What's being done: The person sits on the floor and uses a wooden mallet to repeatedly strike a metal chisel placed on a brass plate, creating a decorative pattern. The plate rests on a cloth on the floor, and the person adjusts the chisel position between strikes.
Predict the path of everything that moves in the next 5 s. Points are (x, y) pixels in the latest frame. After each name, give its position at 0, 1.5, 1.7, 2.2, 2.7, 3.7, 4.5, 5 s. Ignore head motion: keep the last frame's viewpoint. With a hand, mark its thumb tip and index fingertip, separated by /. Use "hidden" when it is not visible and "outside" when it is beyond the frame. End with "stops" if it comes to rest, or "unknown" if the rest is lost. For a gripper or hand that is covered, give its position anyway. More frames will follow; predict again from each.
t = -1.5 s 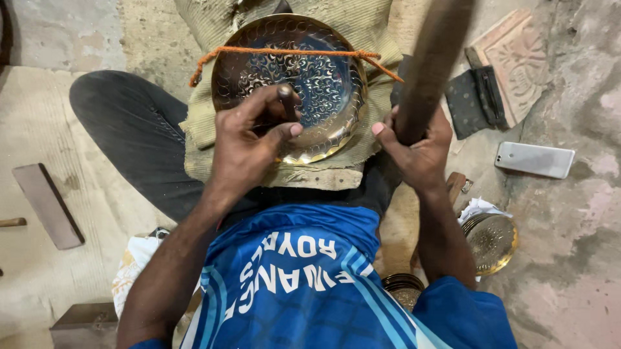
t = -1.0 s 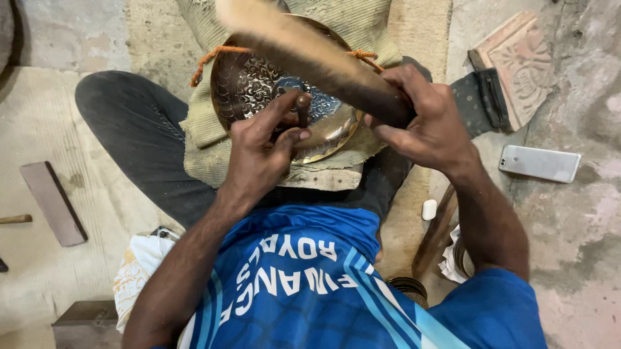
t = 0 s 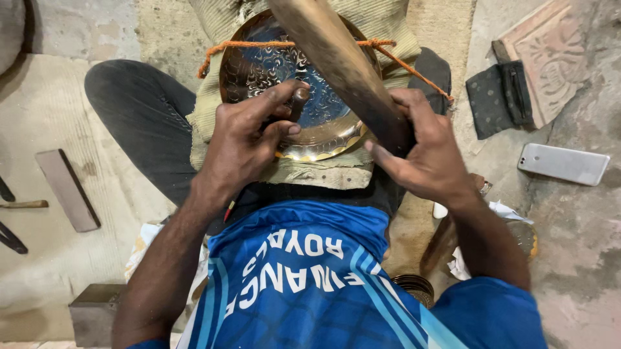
wooden mallet: (340, 68) (409, 106) (327, 106) (311, 125) (307, 134) (317, 129) (395, 119) (405, 122)
metal chisel: (298, 103) (288, 135) (289, 134) (289, 146) (289, 151) (295, 150) (297, 141) (303, 138)
left hand: (293, 125)/(301, 86) (278, 151)/(287, 123) (277, 149)/(289, 126) (283, 158)/(292, 130) (282, 155)/(294, 135) (286, 161)/(298, 142) (292, 153)/(297, 127) (295, 152)/(303, 128)
right hand: (366, 142)/(381, 100) (386, 161)/(408, 117) (372, 175)/(387, 139) (367, 188)/(381, 157) (364, 197)/(376, 163) (368, 202)/(380, 168) (386, 175)/(397, 125) (393, 173)/(406, 127)

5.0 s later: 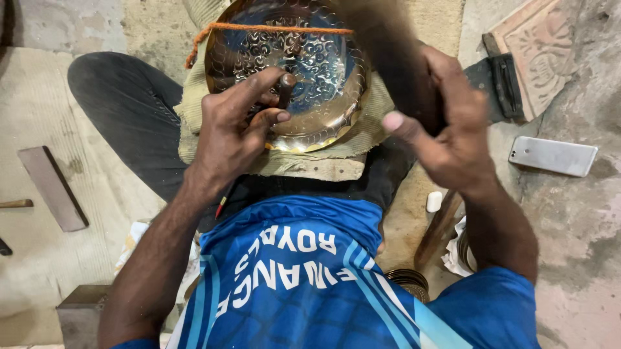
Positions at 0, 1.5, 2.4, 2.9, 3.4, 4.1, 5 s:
wooden mallet: (396, 56) (353, 48) (315, 72) (307, 71) (404, 46) (313, 67) (309, 79)
metal chisel: (285, 89) (290, 83) (291, 99) (289, 101) (289, 87) (288, 95) (286, 102)
left hand: (278, 107)/(284, 74) (285, 103)/(290, 86) (280, 102)/(287, 100) (291, 110)/(290, 92) (283, 102)/(290, 73) (282, 105)/(288, 85) (286, 108)/(288, 100)
right hand: (384, 117)/(397, 64) (389, 106)/(408, 37) (386, 128)/(391, 71) (388, 122)/(389, 74) (400, 106)/(425, 36) (389, 130)/(396, 71) (381, 142)/(384, 82)

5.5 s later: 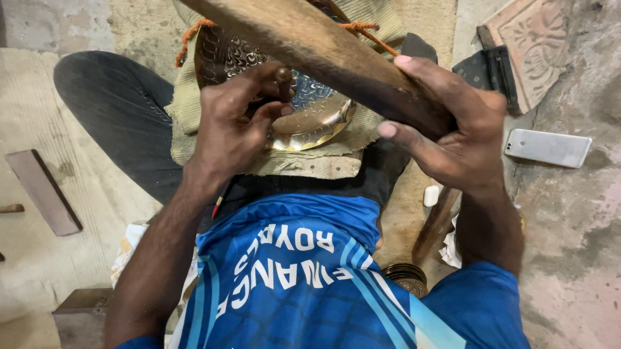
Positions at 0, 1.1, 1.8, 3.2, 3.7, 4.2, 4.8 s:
wooden mallet: (325, 53) (368, 38) (310, 50) (385, 31) (346, 29) (314, 47) (323, 34)
metal chisel: (283, 83) (285, 82) (285, 83) (286, 70) (287, 69) (289, 80) (285, 71)
left hand: (275, 95)/(286, 69) (266, 100)/(283, 74) (270, 95)/(284, 67) (278, 89)/(283, 67) (285, 93)/(289, 61) (286, 92)/(290, 56) (281, 86)/(287, 62)
right hand: (379, 131)/(410, 69) (381, 111)/(401, 38) (383, 122)/(397, 56) (391, 101)/(409, 39) (386, 100)/(405, 38) (386, 116)/(393, 54) (386, 110)/(400, 41)

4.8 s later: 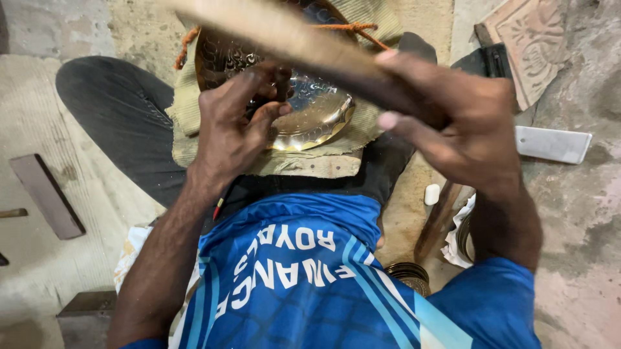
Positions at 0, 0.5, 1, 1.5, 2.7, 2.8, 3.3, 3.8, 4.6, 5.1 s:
wooden mallet: (315, 53) (309, 59) (325, 55) (334, 46) (294, 55) (354, 42) (301, 48) (335, 41) (418, 31) (366, 20)
metal chisel: (281, 84) (284, 90) (287, 88) (288, 72) (286, 87) (289, 74) (286, 83) (289, 75) (290, 70) (292, 67)
left hand: (277, 99)/(282, 77) (278, 102)/(285, 75) (275, 102)/(285, 99) (273, 89)/(288, 78) (278, 91)/(290, 76) (277, 89)/(288, 64) (270, 89)/(285, 67) (284, 90)/(291, 74) (272, 84)/(291, 54) (274, 85)/(295, 51)
right hand: (378, 123)/(388, 60) (379, 130)/(391, 67) (380, 132)/(393, 75) (382, 120)/(411, 60) (376, 124)/(384, 64) (385, 113)/(411, 46) (385, 124)/(396, 64) (392, 124)/(410, 63) (411, 106)/(445, 36) (402, 122)/(426, 57)

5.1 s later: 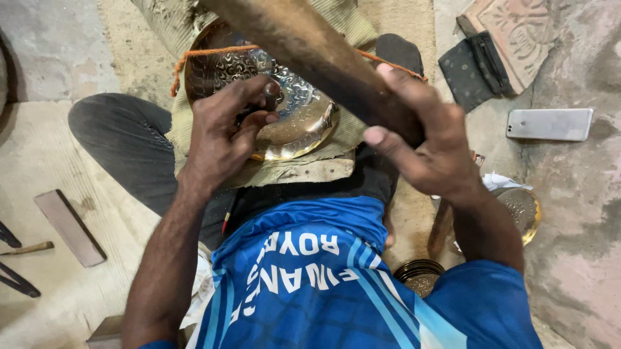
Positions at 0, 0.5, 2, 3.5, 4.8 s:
wooden mallet: (320, 56) (292, 90) (323, 35) (355, 9) (288, 29)
metal chisel: (271, 97) hidden (284, 68) (295, 52) hidden
left hand: (257, 113)/(271, 84) (258, 111)/(273, 100) (259, 82)/(282, 56) (268, 75)/(298, 38) (255, 49)/(267, 29)
right hand: (366, 138)/(376, 80) (360, 147)/(363, 91) (369, 108)/(390, 57) (379, 91)/(402, 42) (339, 83)/(350, 34)

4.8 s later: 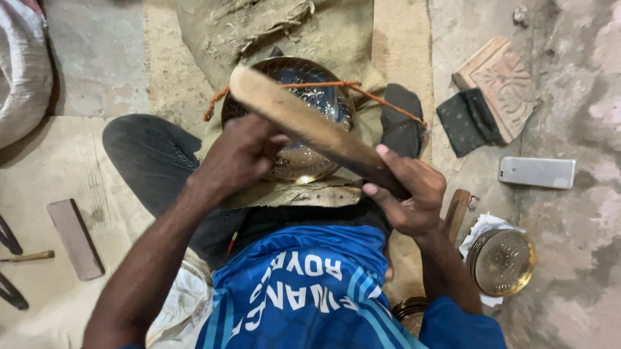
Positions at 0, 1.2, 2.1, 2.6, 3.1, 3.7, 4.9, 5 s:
wooden mallet: (318, 134) (348, 85) (391, 89) (342, 99) (335, 97) (330, 118) (332, 125) (327, 108)
left hand: (282, 144)/(296, 129) (298, 146)/(304, 120) (303, 151)/(307, 126) (300, 151)/(306, 127) (301, 149)/(307, 127) (302, 151)/(303, 131) (310, 149)/(313, 137) (308, 150)/(312, 131)
right hand: (365, 186)/(382, 148) (386, 143)/(403, 97) (391, 136)/(404, 90) (381, 154)/(389, 106) (381, 163)/(383, 117) (385, 172)/(390, 127) (383, 157)/(386, 118) (383, 163)/(384, 123)

